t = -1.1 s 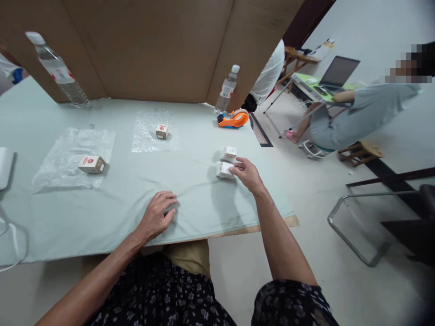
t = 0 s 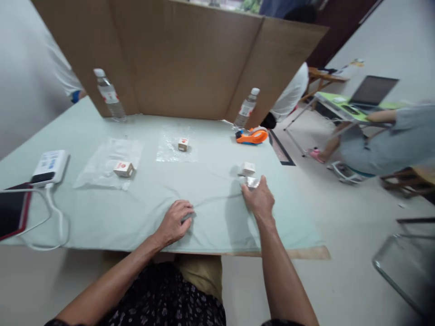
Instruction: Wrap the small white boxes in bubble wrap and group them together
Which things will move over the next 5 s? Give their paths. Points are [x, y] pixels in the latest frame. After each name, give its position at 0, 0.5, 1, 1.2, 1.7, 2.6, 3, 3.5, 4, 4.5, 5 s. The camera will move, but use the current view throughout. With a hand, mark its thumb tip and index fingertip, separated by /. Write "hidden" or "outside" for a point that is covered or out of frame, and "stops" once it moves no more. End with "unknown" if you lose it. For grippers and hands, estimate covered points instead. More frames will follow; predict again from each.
small white box with red logo: [183, 144] [183, 144] [185, 144] [188, 154] [177, 198] [175, 195] [172, 197] [172, 201] [173, 201] [175, 201] [173, 208]
bubble wrap sheet: [177, 146] [177, 146] [178, 142] [180, 159] [175, 196] [172, 187] [172, 191] [173, 191] [176, 188] [177, 187] [177, 194]
left hand: [188, 218]/[195, 215] [161, 198]/[167, 193] [171, 158]/[175, 160] [172, 178]/[174, 178] [158, 235]/[161, 230] [155, 216]/[166, 209] [156, 214]/[158, 213] [154, 220]/[159, 216] [165, 206]/[167, 207] [172, 199]/[170, 202] [171, 202]/[170, 205]
right hand: [242, 184]/[259, 176] [202, 162]/[202, 157] [184, 147]/[186, 139] [188, 156]/[189, 147] [178, 203]/[176, 189] [178, 204]/[175, 190] [177, 204]/[174, 192] [175, 208]/[173, 195] [178, 206]/[174, 194] [179, 201]/[180, 203] [178, 202]/[181, 206]

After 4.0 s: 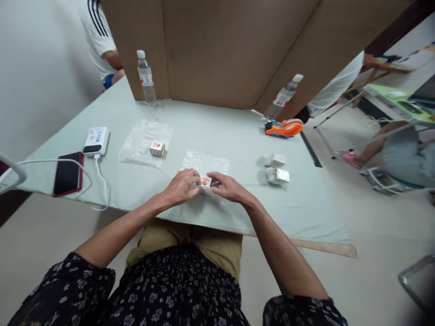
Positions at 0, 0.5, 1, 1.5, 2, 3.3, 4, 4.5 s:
small white box with red logo: [206, 183] [208, 182] [206, 189] [205, 190] [204, 193] [196, 194] [198, 193] [206, 196]
bubble wrap sheet: [205, 172] [207, 171] [207, 178] [205, 175] [208, 182] [203, 178] [207, 177] [213, 178]
left hand: [199, 186]/[200, 188] [205, 181]/[203, 183] [204, 184]/[203, 186] [203, 189]/[200, 192] [202, 189]/[200, 191] [189, 189]/[180, 188] [195, 186]/[191, 184] [202, 192]/[202, 196]
right hand: [210, 188]/[206, 177] [211, 183]/[212, 186] [210, 184]/[212, 188] [211, 189]/[211, 191] [226, 183]/[224, 185] [204, 196]/[199, 192] [204, 196]/[199, 193] [215, 197]/[210, 197]

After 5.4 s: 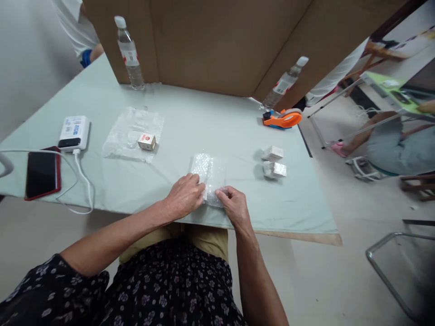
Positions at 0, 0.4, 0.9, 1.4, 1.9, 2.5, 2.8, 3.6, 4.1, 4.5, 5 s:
bubble wrap sheet: [209, 177] [203, 177] [201, 174] [202, 178] [201, 179] [198, 194] [198, 195] [201, 189] stops
left hand: [201, 192]/[200, 192] [199, 193]/[202, 193] [198, 191]/[199, 175] [200, 188]/[204, 174] [201, 188]/[204, 186] [200, 191]/[200, 183] [197, 191]/[199, 187] [200, 197]/[202, 174] [200, 197]/[203, 177] [201, 192]/[201, 173] [202, 187]/[199, 170]
right hand: [217, 190]/[218, 196] [207, 185]/[205, 192] [203, 196]/[200, 190] [210, 177]/[212, 175] [204, 166]/[209, 171] [206, 193]/[200, 191] [197, 209]/[198, 189] [214, 183]/[211, 178] [206, 179]/[205, 177] [205, 175]/[203, 177] [202, 183]/[195, 185]

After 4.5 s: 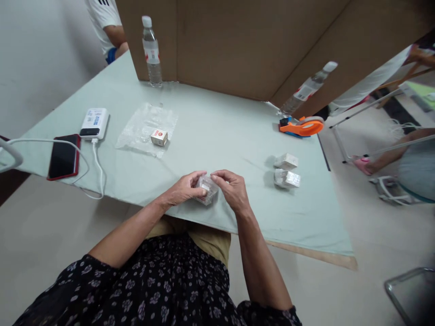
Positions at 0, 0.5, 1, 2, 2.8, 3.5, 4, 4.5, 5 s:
small white box with red logo: [206, 190] [205, 191] [207, 190] [272, 157] stops
bubble wrap sheet: [206, 188] [205, 189] [206, 188] [271, 157] stops
small white box with red logo: [159, 138] [159, 138] [159, 138] [159, 138] [159, 138] [199, 155] [192, 172] [187, 175] [188, 174]
bubble wrap sheet: [148, 129] [148, 129] [148, 129] [148, 129] [149, 129] [184, 164] [186, 172] [186, 169] [186, 167]
left hand: [207, 192]/[209, 174] [209, 188]/[207, 171] [208, 190]/[206, 170] [276, 155]/[265, 137] [146, 159]/[152, 144] [182, 185]/[184, 188] [177, 196]/[180, 197] [176, 194]/[178, 195] [177, 188]/[179, 189]
right hand: [212, 176]/[210, 178] [209, 183]/[202, 185] [209, 191]/[208, 182] [260, 218]/[256, 213] [213, 169]/[211, 163] [196, 161]/[196, 151] [190, 178]/[190, 166] [186, 180]/[185, 168] [185, 180]/[184, 166]

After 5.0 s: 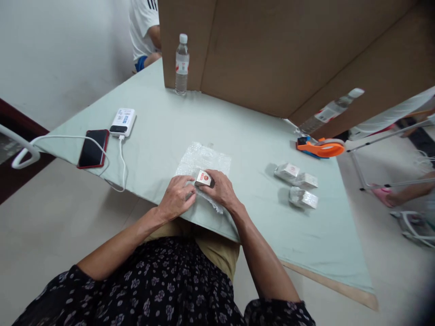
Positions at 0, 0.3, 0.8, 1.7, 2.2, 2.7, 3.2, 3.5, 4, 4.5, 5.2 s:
small white box with red logo: [204, 179] [204, 179] [205, 185] [195, 187] [195, 185] [196, 186] [204, 189] [206, 190] [207, 193] hidden hidden
bubble wrap sheet: [203, 173] [205, 167] [207, 173] [204, 172] [204, 171] [209, 170] [215, 174] [213, 180] [212, 178] [208, 172] [207, 170]
left hand: [193, 192]/[195, 193] [197, 181]/[197, 183] [202, 180]/[202, 181] [183, 181]/[183, 173] [182, 179]/[176, 172] [190, 180]/[187, 179] [198, 187]/[201, 193] [202, 188]/[204, 189] [202, 191]/[204, 191] [203, 190]/[206, 191] [204, 190]/[205, 172]
right hand: [200, 186]/[201, 171] [216, 189]/[215, 172] [212, 184]/[216, 188] [203, 196]/[197, 187] [200, 192]/[198, 188] [200, 190]/[198, 188] [213, 197]/[206, 192] [224, 201]/[233, 193] [214, 190]/[225, 179] [206, 187]/[207, 176] [211, 184]/[202, 171]

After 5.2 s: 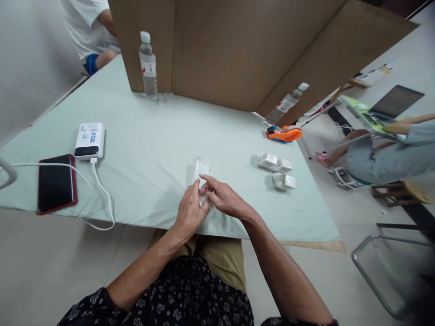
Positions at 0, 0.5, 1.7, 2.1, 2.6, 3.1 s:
bubble wrap sheet: [202, 177] [202, 183] [207, 187] [205, 201] [203, 199] [208, 197]
left hand: [204, 199]/[201, 180] [202, 201]/[212, 193] [201, 199]/[200, 189] [202, 200]/[201, 196] [195, 207]/[202, 190] [205, 194]/[200, 174]
right hand: [211, 193]/[199, 181] [212, 184]/[208, 177] [212, 183]/[212, 185] [214, 203]/[210, 203] [209, 200]/[203, 195] [212, 187]/[210, 191]

